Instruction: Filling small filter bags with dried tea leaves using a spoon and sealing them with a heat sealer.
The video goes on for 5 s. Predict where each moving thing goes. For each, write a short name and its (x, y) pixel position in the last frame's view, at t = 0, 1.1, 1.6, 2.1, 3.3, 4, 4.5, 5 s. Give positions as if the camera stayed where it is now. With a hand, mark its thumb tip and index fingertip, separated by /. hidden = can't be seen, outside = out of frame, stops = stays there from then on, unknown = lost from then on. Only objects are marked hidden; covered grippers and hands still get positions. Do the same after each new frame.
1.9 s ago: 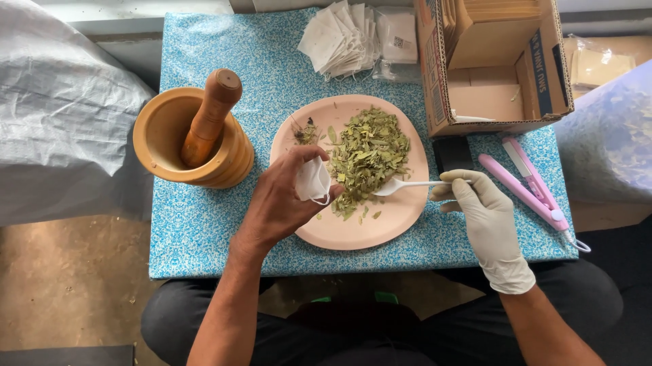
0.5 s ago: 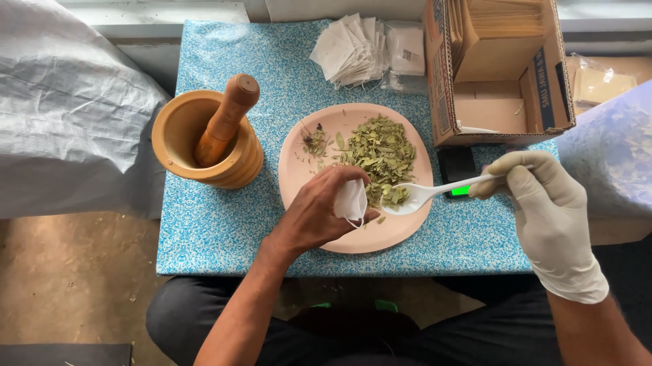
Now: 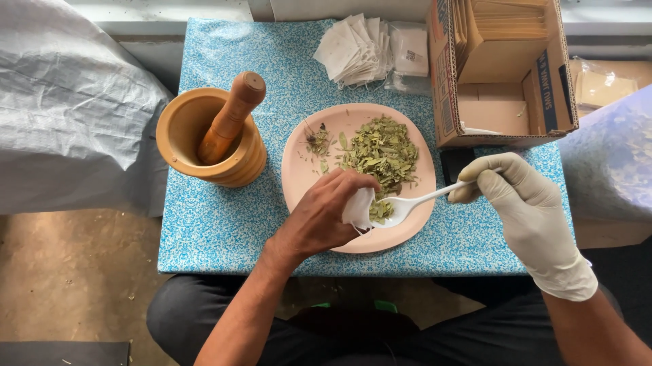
white plastic spoon: (420, 199) (454, 179) (409, 202) (397, 212) (411, 190) (426, 186) (397, 191) (407, 183)
small white filter bag: (359, 207) (344, 191) (335, 186) (326, 182) (329, 183) (344, 194) (350, 199) (342, 189)
left hand: (356, 224)/(376, 190) (371, 204)/(354, 171) (360, 192)/(346, 161) (352, 188)/(336, 157) (353, 191)/(339, 158) (367, 213)/(358, 175) (375, 220)/(364, 179) (365, 204)/(353, 164)
right hand: (481, 174)/(464, 175) (509, 171)/(501, 168) (445, 198)/(434, 197) (434, 206)/(429, 198) (454, 194)/(447, 190) (496, 181)/(483, 176) (452, 188)/(441, 175) (465, 193)/(449, 183)

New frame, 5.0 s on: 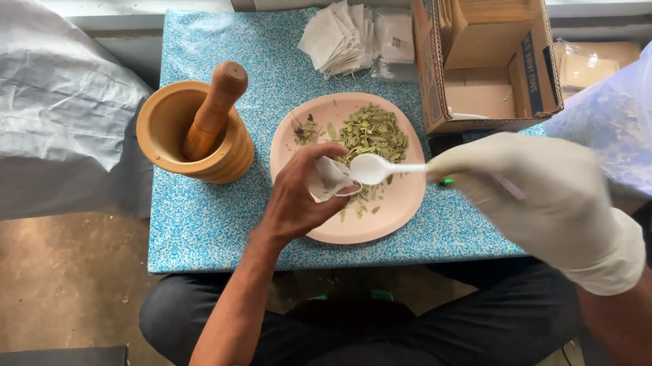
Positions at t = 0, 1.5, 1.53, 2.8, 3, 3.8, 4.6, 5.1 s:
white plastic spoon: (395, 168) (401, 173) (403, 176) (401, 170) (402, 176) (360, 224) (384, 193) (380, 192)
small white filter bag: (331, 178) (312, 170) (311, 171) (316, 173) stops
left hand: (355, 192)/(341, 152) (337, 182)/(322, 140) (338, 182)/(322, 141) (338, 183)/(328, 141) (336, 185)/(326, 141) (340, 185)/(325, 141) (338, 184)/(329, 139) (336, 187)/(331, 140)
right hand: (453, 174)/(437, 166) (447, 171)/(442, 169) (452, 174)/(446, 170) (433, 179)/(428, 170) (439, 182)/(433, 176) (405, 230)/(396, 223) (414, 209)/(411, 198) (420, 206)/(413, 197)

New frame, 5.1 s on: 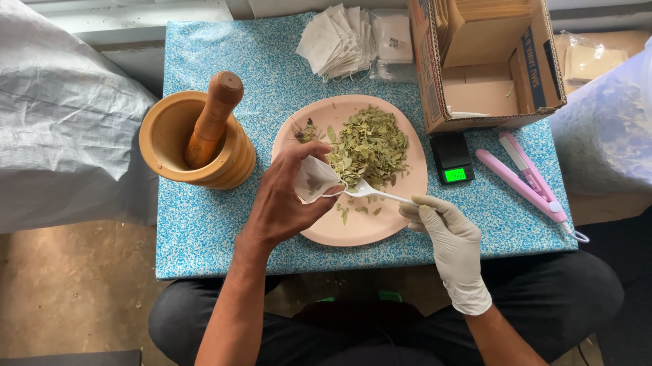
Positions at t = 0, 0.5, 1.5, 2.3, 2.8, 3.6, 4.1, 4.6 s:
white plastic spoon: (381, 194) (404, 186) (399, 192) (366, 192) (362, 189) (367, 183) (455, 149) (429, 147)
small white filter bag: (316, 179) (324, 187) (345, 202) (347, 204) (350, 196) (350, 194) (317, 176) (326, 182)
left hand: (334, 190)/(328, 145) (341, 198)/(341, 154) (362, 218)/(370, 169) (371, 227)/(382, 172) (372, 212)/(374, 196) (376, 214)/(383, 194) (339, 192)/(346, 172) (351, 203)/(356, 183)
right hand: (421, 206)/(415, 198) (456, 194)/(448, 187) (453, 194)/(439, 187) (408, 187)/(388, 180) (404, 185)/(381, 184) (426, 179)/(405, 169) (496, 147)/(490, 140) (460, 154)/(456, 145)

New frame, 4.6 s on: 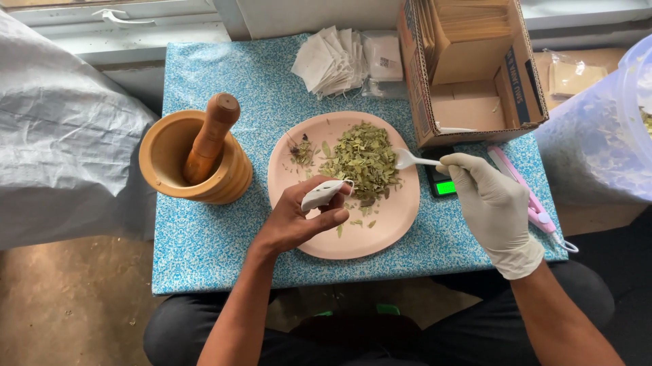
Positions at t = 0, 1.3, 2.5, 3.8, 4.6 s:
white plastic spoon: (421, 161) (409, 167) (382, 188) (372, 206) hidden
small white filter bag: (322, 194) (340, 203) (335, 211) (315, 187) (338, 203)
left hand: (346, 215)/(351, 195) (328, 207)/(353, 201) (324, 187)/(365, 224) (291, 166)/(339, 149) (310, 194)/(346, 146)
right hand: (450, 167)/(446, 158) (452, 163)/(443, 162) (434, 187)/(418, 177) (403, 215)/(399, 206) (366, 203)/(363, 186)

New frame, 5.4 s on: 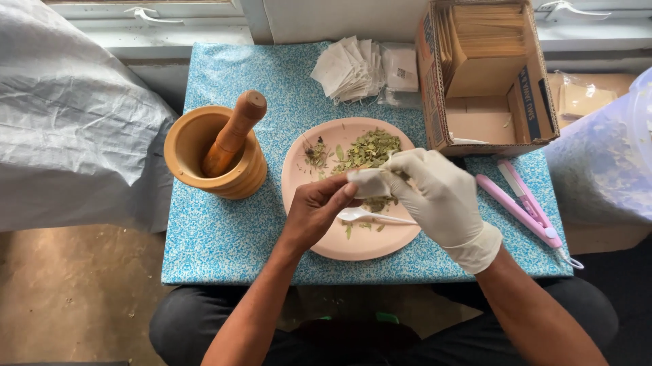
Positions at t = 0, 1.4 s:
right hand: (386, 169)/(390, 174) (380, 182)/(377, 179)

